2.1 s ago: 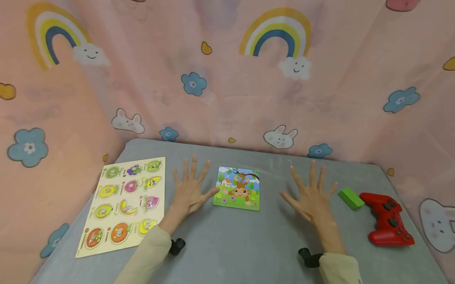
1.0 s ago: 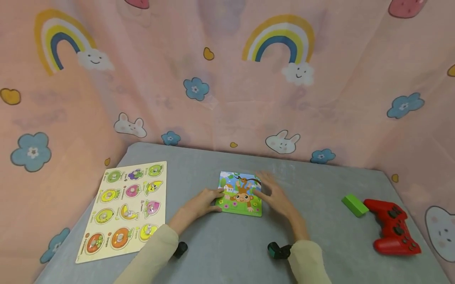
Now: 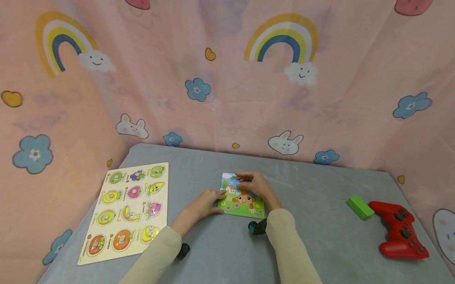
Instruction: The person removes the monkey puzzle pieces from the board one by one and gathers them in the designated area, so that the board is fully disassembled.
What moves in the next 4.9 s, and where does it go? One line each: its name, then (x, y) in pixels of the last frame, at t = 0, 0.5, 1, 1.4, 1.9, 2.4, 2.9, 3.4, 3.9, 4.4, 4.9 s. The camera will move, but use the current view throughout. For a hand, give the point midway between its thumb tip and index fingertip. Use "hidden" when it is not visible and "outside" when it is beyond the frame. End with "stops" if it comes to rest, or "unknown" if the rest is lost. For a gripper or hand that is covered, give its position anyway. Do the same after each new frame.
jigsaw corner piece with sky and tree: (229, 179) (229, 180) (229, 180) (229, 179) (230, 179) (230, 180) (231, 179) (236, 181) (245, 183) (254, 184) (263, 185)
right hand: (243, 179) (239, 182) (236, 182) (236, 182) (235, 182) (235, 180) (240, 177) (247, 180) (257, 182) (264, 182) (273, 183)

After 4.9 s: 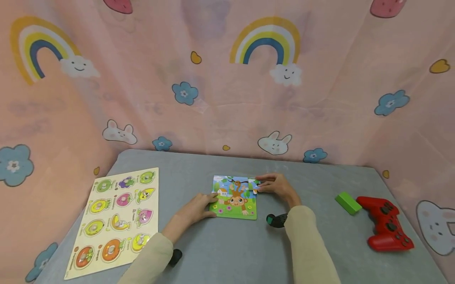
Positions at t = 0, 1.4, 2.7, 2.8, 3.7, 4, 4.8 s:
jigsaw corner piece with sky and tree: (254, 185) (265, 186) stops
right hand: (264, 183) (272, 184) (277, 180) (279, 180) (258, 179) (249, 180) (239, 184)

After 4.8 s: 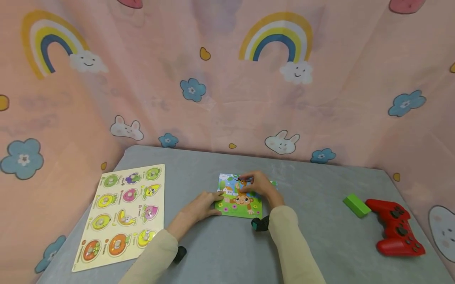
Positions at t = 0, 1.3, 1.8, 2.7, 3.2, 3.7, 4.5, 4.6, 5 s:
jigsaw edge piece with monkey tail: (239, 181) (241, 182) (246, 182) (267, 181) (279, 184) (287, 186) stops
right hand: (245, 183) (248, 181) (256, 180) (276, 180) (289, 183) (298, 186) stops

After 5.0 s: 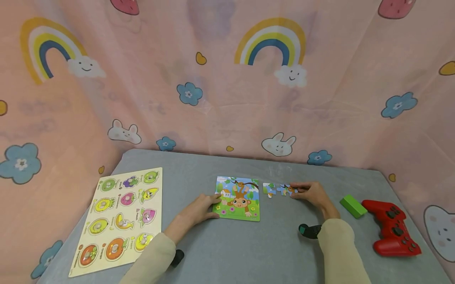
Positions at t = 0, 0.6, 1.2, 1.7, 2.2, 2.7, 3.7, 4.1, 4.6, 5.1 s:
jigsaw corner piece with branch: (252, 185) (252, 185) (252, 185) (251, 184) (250, 184) (250, 184) (251, 184) (254, 183) (264, 184) (277, 187)
right hand: (296, 189) (286, 183) (261, 185) (257, 188) (255, 187) (255, 186) (259, 182) (263, 181) (274, 182) (287, 185)

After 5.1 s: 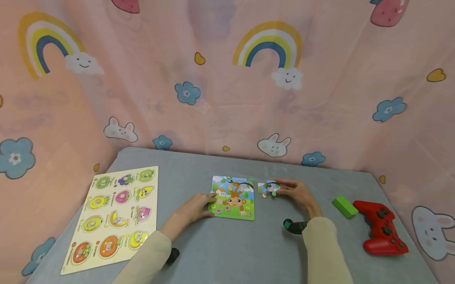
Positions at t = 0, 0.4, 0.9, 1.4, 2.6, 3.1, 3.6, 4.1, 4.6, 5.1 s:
jigsaw corner piece with branch: (272, 187) (282, 189) (295, 191) (300, 192) stops
right hand: (282, 185) (290, 186) (303, 189) (308, 189) (309, 189) (285, 184) (243, 187) (231, 192) stops

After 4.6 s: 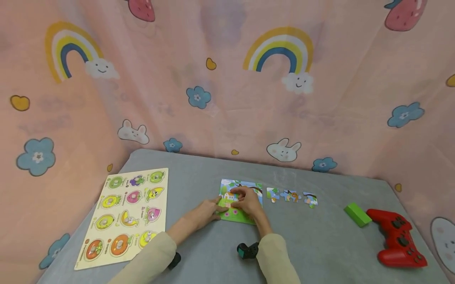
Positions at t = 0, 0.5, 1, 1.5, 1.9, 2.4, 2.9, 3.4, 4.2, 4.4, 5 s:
jigsaw edge piece with house: (228, 197) (229, 196) (231, 197) (239, 200) (251, 201) (265, 206) (275, 208) stops
right hand: (237, 198) (236, 197) (236, 197) (247, 199) (260, 202) (274, 205) (283, 208) (283, 210) (285, 207) (282, 201) (257, 194)

